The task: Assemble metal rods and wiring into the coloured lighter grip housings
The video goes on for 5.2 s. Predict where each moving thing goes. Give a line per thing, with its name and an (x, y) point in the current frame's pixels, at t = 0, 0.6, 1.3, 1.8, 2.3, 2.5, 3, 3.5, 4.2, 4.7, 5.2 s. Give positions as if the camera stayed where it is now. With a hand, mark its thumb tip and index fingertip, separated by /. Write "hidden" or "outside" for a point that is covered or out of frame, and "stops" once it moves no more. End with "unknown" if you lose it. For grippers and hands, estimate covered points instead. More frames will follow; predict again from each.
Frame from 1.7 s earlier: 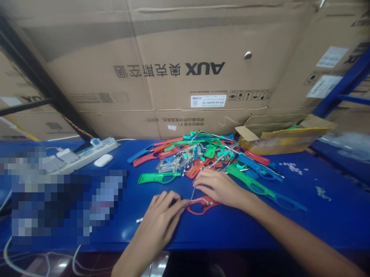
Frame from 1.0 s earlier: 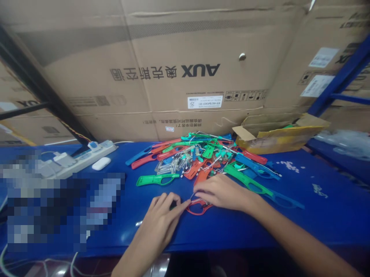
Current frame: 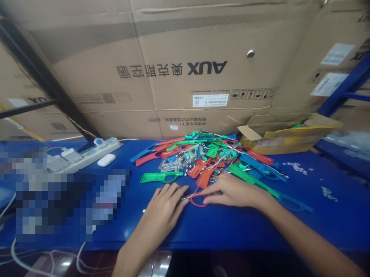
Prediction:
red lighter grip housing: (202, 199) (211, 195) (211, 195) (211, 195) (211, 195) (211, 195) (210, 195) (212, 195) stops
small green trigger with igniter wire: hidden hidden (185, 149) (210, 156) (209, 162) (210, 170) (202, 187) (201, 197) (203, 197) stops
left hand: (186, 201)/(190, 189) (187, 157)/(188, 157) (182, 148)/(182, 149) (210, 160)/(209, 161) (209, 163)/(210, 160) (207, 169)/(206, 170) (200, 186)/(198, 188) (196, 197)/(194, 197) (200, 198)/(197, 197) stops
right hand: (205, 202)/(196, 197) (216, 165)/(209, 165) (225, 156)/(216, 154) (211, 163)/(208, 157) (213, 169)/(207, 163) (211, 174)/(206, 170) (216, 199)/(216, 193) (217, 201)/(222, 193) (218, 199)/(225, 193) stops

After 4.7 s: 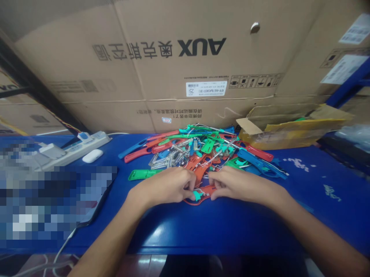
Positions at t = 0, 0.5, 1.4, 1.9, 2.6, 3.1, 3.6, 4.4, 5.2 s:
small green trigger with igniter wire: (197, 195) (197, 195) (199, 189) (199, 188) (197, 187) (197, 190) stops
left hand: (192, 196)/(189, 197) (193, 197)/(189, 197) (195, 190)/(191, 190) (195, 188)/(192, 187) (195, 190)/(189, 188) (195, 192)/(189, 190) (196, 194)/(192, 191) (197, 193)/(192, 192) (189, 190)/(190, 189)
right hand: (211, 198)/(219, 192) (211, 198)/(219, 192) (214, 193)/(216, 191) (204, 191)/(209, 192) (202, 191)/(205, 192) (202, 194)/(208, 194) (204, 197)/(209, 196) stops

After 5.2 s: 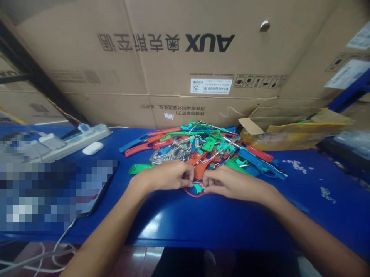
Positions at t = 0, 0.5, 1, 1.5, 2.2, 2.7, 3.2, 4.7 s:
red lighter grip housing: (203, 191) (198, 192) (197, 191) (204, 193) (205, 194) (212, 193) (211, 194) (197, 191)
metal rod with green collar and wire: hidden (169, 186) (171, 187) (179, 189) (180, 191) (182, 191) (183, 192) (177, 192)
small green trigger with igniter wire: (198, 188) (197, 188) (195, 187) hidden hidden (206, 190) (207, 192) hidden
left hand: (189, 186)/(190, 185) (183, 182)/(182, 183) (181, 188)/(181, 186) (189, 189)/(191, 188) (190, 191)/(189, 188) (190, 190)/(196, 187) (188, 189)/(195, 191) (188, 190)/(192, 188)
right hand: (205, 192)/(207, 191) (201, 195)/(201, 191) (198, 201)/(200, 201) (199, 190)/(194, 188) (200, 191)/(199, 192) (209, 184)/(210, 189) (211, 187)/(214, 192) (202, 189)/(202, 185)

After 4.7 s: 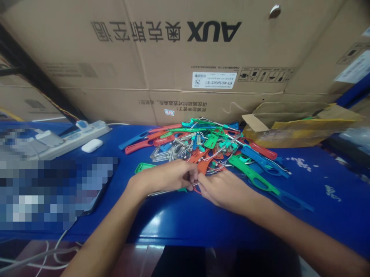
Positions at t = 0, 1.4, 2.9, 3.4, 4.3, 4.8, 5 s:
red lighter grip housing: (199, 189) (203, 191) (202, 190) (202, 191) (208, 188) (212, 192) (212, 192)
metal rod with green collar and wire: (179, 190) (162, 194) (181, 191) (176, 191) (171, 194) (177, 194) (175, 193)
left hand: (190, 188)/(194, 186) (188, 188)/(191, 185) (189, 195)/(188, 184) (187, 189)/(187, 191) stops
right hand: (204, 187)/(204, 183) (203, 186)/(205, 187) (203, 190)/(197, 186) (202, 190)/(197, 190) (210, 188)/(206, 190) (259, 186)/(248, 184) (278, 193)/(272, 192)

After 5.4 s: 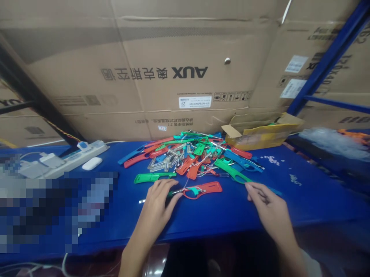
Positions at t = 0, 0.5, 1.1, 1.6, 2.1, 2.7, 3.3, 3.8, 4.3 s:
left hand: (180, 194)/(180, 184) (181, 194)/(181, 184) (180, 193)/(182, 194) (180, 194)/(182, 194) (180, 194)/(182, 195) (179, 195)/(182, 187) (180, 193)/(180, 196) (179, 193)/(179, 197) (167, 168)/(164, 167)
right hand: (246, 186)/(244, 187) (234, 192)/(233, 190) (232, 198)/(231, 191) (217, 202)/(211, 188) (210, 204)/(203, 190) (210, 208)/(203, 192) (211, 208)/(204, 193) (210, 209)/(203, 193) (214, 208)/(206, 190)

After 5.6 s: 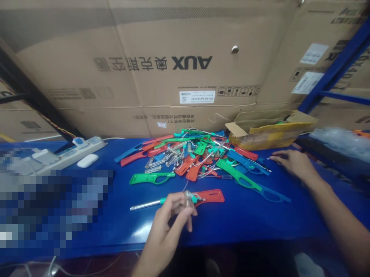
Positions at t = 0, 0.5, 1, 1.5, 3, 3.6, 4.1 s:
clear lighter gas tank: (188, 200) (192, 201) (192, 201) (193, 208) (200, 214) stops
left hand: (189, 206)/(192, 204) (191, 210)/(194, 202) (192, 215)/(195, 198) (190, 212)/(196, 208) (195, 218)/(203, 215) stops
right hand: (270, 156)/(273, 157) (277, 156)/(277, 158) (213, 196)/(211, 191) (203, 206)/(204, 210) (206, 206)/(207, 217) (206, 208)/(203, 219) (205, 210)/(204, 218)

